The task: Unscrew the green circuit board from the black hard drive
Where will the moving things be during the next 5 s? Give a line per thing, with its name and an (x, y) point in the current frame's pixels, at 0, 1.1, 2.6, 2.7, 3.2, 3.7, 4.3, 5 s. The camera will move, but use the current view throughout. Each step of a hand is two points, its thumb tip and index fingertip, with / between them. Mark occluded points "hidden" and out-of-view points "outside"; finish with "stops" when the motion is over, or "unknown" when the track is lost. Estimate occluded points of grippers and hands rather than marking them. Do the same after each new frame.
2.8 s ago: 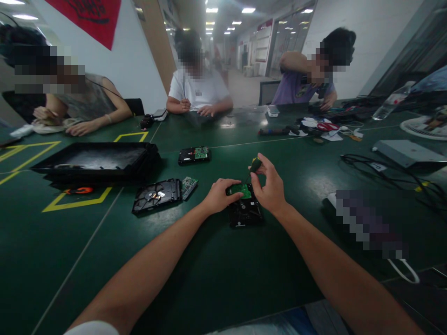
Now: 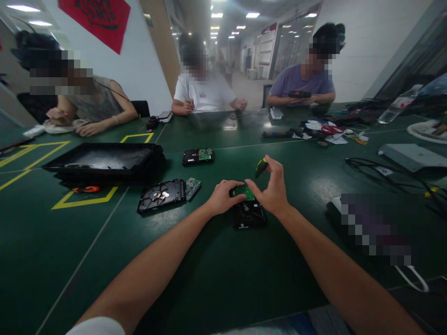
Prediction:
right hand: (248, 181)/(266, 155) (256, 176)/(265, 156) (259, 174)/(259, 157) (262, 173)/(258, 158) (260, 170)/(253, 168) (264, 167)/(253, 166) stops

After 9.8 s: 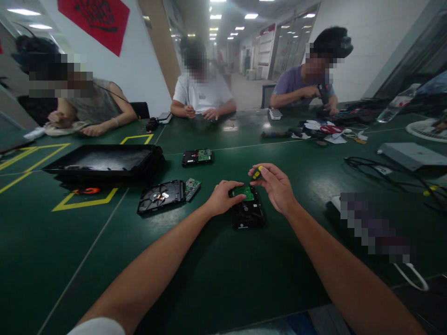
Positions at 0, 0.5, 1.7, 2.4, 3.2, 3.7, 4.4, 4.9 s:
right hand: (262, 169)/(255, 168) (262, 168)/(255, 167) (269, 165)/(257, 163) (269, 165)/(256, 166) (268, 167)/(257, 169) (263, 170)/(255, 171) (266, 169)/(255, 169) (273, 166)/(259, 170)

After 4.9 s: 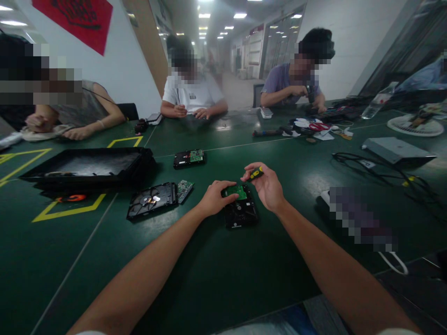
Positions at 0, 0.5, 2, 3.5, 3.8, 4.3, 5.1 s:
right hand: (264, 164)/(250, 169) (257, 166)/(249, 173) (253, 169)/(248, 174) (260, 165)/(248, 171) stops

